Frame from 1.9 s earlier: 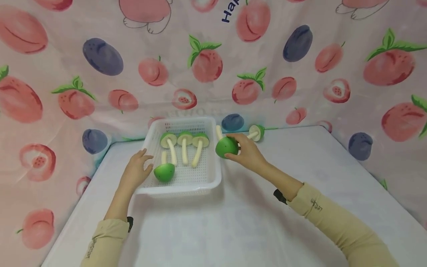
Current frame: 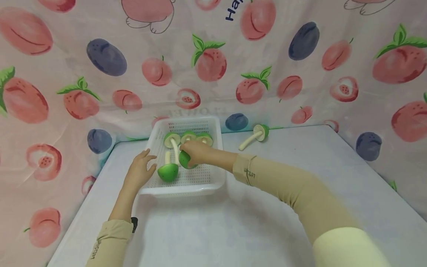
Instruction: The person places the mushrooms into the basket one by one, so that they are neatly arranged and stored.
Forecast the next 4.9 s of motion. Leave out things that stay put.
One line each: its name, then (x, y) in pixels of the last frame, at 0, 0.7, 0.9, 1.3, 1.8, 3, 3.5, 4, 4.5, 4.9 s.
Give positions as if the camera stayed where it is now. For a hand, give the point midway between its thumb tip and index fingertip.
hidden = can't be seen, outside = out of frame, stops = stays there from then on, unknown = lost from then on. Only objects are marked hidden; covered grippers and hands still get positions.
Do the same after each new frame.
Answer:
green-capped toy mushroom: (185, 157) (185, 158) (184, 159) (186, 163) stops
right hand: (186, 159) (183, 158) (182, 159) (185, 161) (185, 165) (184, 164) (184, 163) (187, 163) (192, 157) (206, 146)

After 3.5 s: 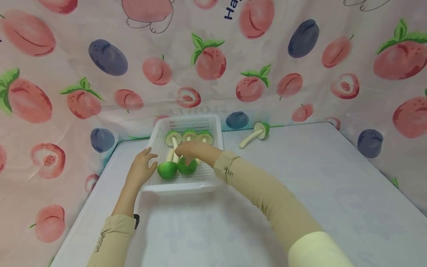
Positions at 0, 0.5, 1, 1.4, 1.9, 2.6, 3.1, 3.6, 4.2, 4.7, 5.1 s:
right hand: (185, 161) (188, 161) (193, 155) (206, 144) (232, 137) (258, 134) (265, 131) (264, 129) (261, 129) (264, 133) (265, 136)

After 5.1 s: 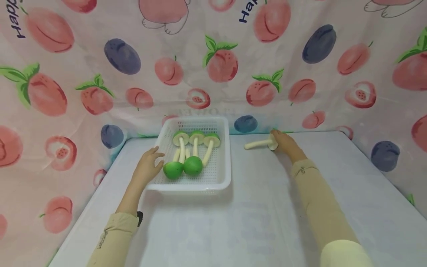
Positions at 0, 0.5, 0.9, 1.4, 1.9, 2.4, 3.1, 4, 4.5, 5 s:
green-capped toy mushroom: (267, 143) (271, 143) (270, 142) (267, 145) (265, 151) (262, 152) (256, 151) (248, 149) (244, 146) (238, 144)
right hand: (274, 141) (278, 141) (275, 142) (272, 146) (273, 152) (270, 153) (258, 153) (250, 150) (246, 145) (240, 143)

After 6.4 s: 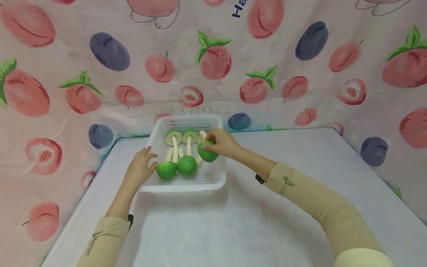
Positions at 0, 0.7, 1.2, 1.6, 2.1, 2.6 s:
green-capped toy mushroom: (207, 149) (205, 163) (205, 167) (205, 168) (204, 170) hidden
right hand: (205, 146) (201, 160) (202, 165) stops

